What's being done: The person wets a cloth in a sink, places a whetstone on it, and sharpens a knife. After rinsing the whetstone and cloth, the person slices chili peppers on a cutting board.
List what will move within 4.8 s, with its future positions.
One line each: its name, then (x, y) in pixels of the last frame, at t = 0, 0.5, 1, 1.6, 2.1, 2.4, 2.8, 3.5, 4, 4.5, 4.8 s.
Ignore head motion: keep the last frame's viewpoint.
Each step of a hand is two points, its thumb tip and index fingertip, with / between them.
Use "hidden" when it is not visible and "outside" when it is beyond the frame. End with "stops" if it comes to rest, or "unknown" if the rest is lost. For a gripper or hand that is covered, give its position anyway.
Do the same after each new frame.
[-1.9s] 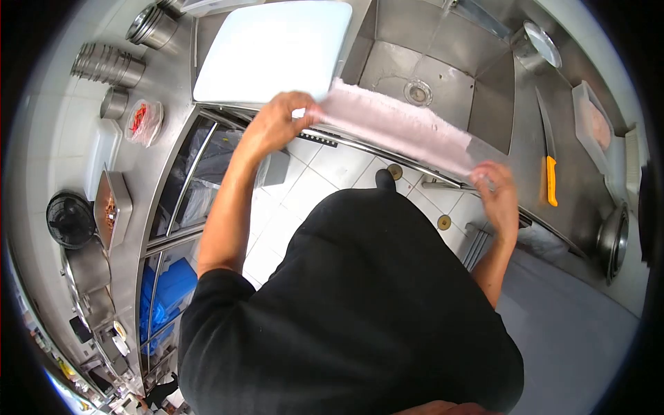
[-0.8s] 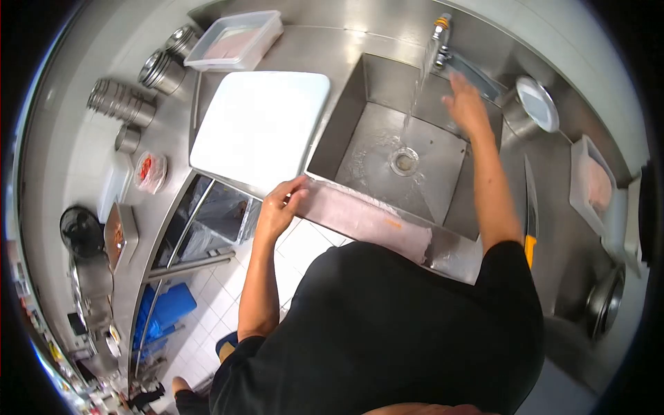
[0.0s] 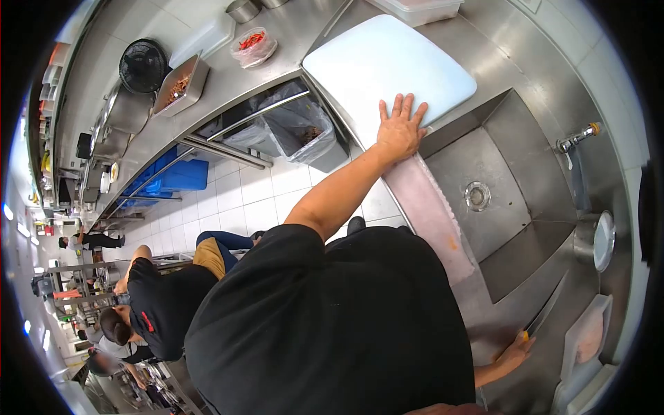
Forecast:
yellow-handled knife: (539, 316) (534, 327) (523, 218) (421, 106) (391, 105) (404, 73) (380, 63) (436, 85) (315, 103) (308, 129) (320, 152)
left hand: (424, 129)/(423, 104) (410, 138)/(414, 114) (307, 119)/(311, 115) (297, 266)/(300, 259) (263, 188)/(266, 189) (283, 210)/(285, 212) (278, 203)/(280, 205) (281, 197)/(282, 199) (266, 191)/(269, 193) (251, 214)/(254, 217) (243, 211)/(246, 214)
right hand: (526, 331)/(536, 335) (509, 348)/(525, 346) (509, 255)/(522, 247) (425, 122)/(435, 110) (402, 115)/(413, 103) (404, 85)/(415, 75) (391, 70)/(395, 59) (428, 96)/(441, 93) (302, 119)/(320, 113) (315, 143)/(311, 132) (323, 170)/(321, 158)

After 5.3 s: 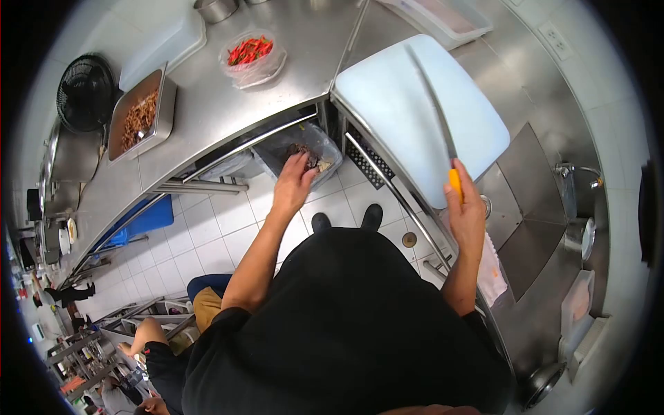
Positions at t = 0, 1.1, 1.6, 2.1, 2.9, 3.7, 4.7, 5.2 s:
yellow-handled knife: (446, 135) (459, 133) (462, 128) (462, 131) (455, 130) (414, 101) (408, 106) (405, 103)
plastic tub of red chilies: (252, 58) (259, 55) (287, 41) stops
red chili pepper: hidden hidden hidden (307, 13) (395, 100) (396, 104) stops
left hand: (314, 174)/(306, 157) (236, 59)/(221, 54) (282, 33)/(287, 27) (290, 17)/(288, 16) (380, 106)/(380, 98) (384, 106)/(384, 105) stops
right hand: (448, 186)/(456, 163) (462, 162)/(465, 155) (463, 150)/(462, 160) (463, 155)/(466, 157) (457, 150)/(457, 149) (415, 116)/(428, 117) (409, 124)/(423, 125) (406, 125)/(421, 125)

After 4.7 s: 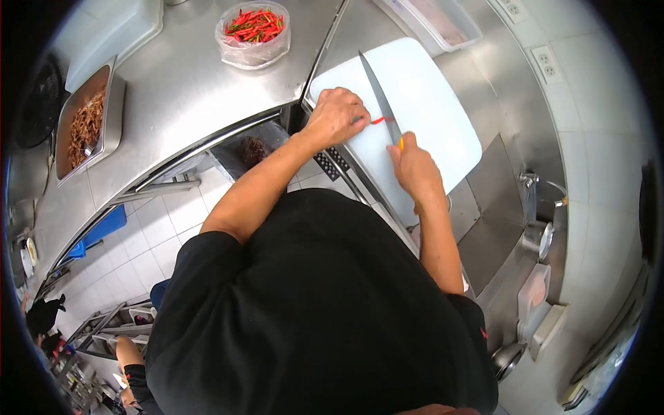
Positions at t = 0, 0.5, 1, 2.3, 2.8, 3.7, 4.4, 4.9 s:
yellow-handled knife: (392, 124) (389, 121) (383, 120) (383, 133) (396, 119) (393, 123) (410, 117) (404, 121)
red chili pepper: (377, 121) (374, 121) (374, 122) (347, 122) hidden hidden hidden hidden
red chili pepper: hidden hidden hidden hidden hidden (253, 11) (384, 121) (383, 121)
left hand: (363, 123)/(364, 119) (363, 125)/(364, 122) (363, 123)/(365, 120) (339, 125)/(336, 122) (273, 120)/(269, 119) (257, 10)/(247, 9) (373, 117)/(373, 113) (372, 121)/(372, 116)
right hand: (391, 146)/(405, 146) (387, 146)/(402, 145) (382, 146)/(397, 145) (382, 152)/(395, 152) (396, 140)/(407, 138) (392, 146)/(403, 145) (411, 138)/(419, 130) (405, 145)/(413, 144)

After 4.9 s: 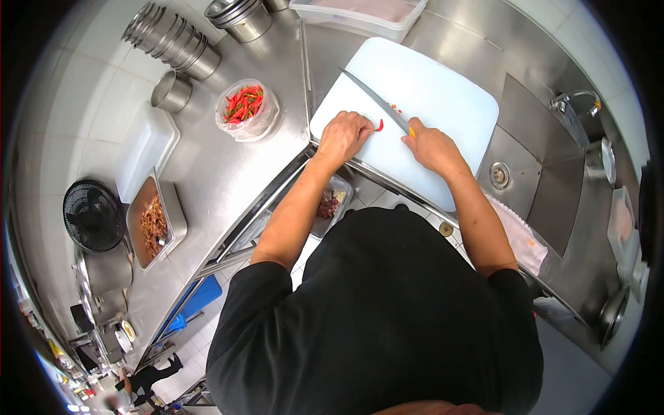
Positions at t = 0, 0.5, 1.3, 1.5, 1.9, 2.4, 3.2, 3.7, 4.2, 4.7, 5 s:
yellow-handled knife: (396, 117) (396, 114) (391, 115) (393, 118) (392, 118) (393, 123) (392, 127) (401, 128) (399, 117) (395, 121) (393, 133)
left hand: (370, 132)/(368, 128) (378, 126)/(380, 124) (378, 126)/(380, 123) (378, 126)/(380, 123) (379, 127)/(380, 124) (379, 129)/(380, 127) (378, 127)/(376, 126) (368, 130)/(366, 128) (300, 188)/(294, 180) (251, 95)/(245, 93) (259, 82)/(255, 79)
right hand: (407, 138)/(417, 133) (405, 134)/(415, 126) (404, 140)/(415, 132) (404, 144)/(415, 135) (404, 141)/(414, 133) (402, 147)/(413, 139) (402, 150)/(413, 140) (404, 147)/(417, 139) (406, 139)/(418, 130) (404, 145)/(416, 137) (402, 152)/(414, 145)

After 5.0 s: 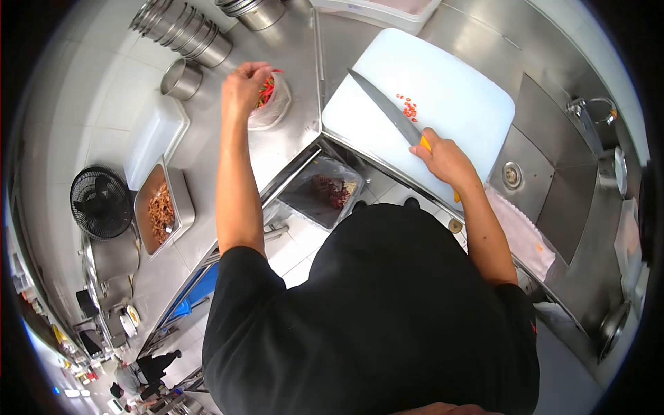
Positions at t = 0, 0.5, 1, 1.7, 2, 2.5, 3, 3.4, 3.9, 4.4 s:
yellow-handled knife: (407, 128) (410, 110) (409, 113) (407, 117) (405, 116) (406, 116) (406, 117) (403, 121) (404, 123) (396, 135)
red chili pepper: (273, 71) (396, 121) (397, 119) (398, 122) (398, 122) (399, 121) (400, 122) (398, 123) (398, 124) hidden
left hand: (270, 70)/(267, 67) (385, 123)/(381, 119) (386, 126)/(383, 123) (387, 127)/(385, 127) (388, 128)/(386, 127) (389, 127)/(387, 126) (390, 129)/(388, 128) (390, 126)/(389, 124) (392, 124)/(389, 124) (329, 162)/(327, 162)
right hand: (415, 148)/(428, 141) (421, 133)/(432, 125) (419, 138)/(429, 128) (416, 142)/(426, 131) (415, 143)/(426, 132) (415, 144)/(426, 133) (413, 145)/(425, 136) (411, 147)/(424, 138) (412, 147)/(424, 138) (407, 155)/(419, 142)

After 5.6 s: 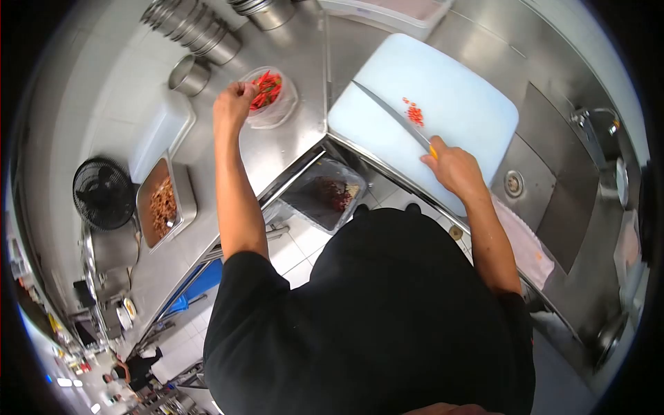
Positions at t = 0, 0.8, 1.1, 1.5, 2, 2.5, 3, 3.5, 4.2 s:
yellow-handled knife: (413, 132) (413, 116) (411, 117) (412, 114) (410, 119) (412, 121) (410, 123) (408, 126) (410, 131)
red chili pepper: (256, 88) (406, 121) (405, 121) (405, 124) (405, 124) (404, 125) stops
left hand: (261, 87)/(256, 90) (392, 130)/(389, 128) stops
right hand: (426, 157)/(437, 148) (423, 143)/(434, 136) (421, 145)/(432, 136) stops

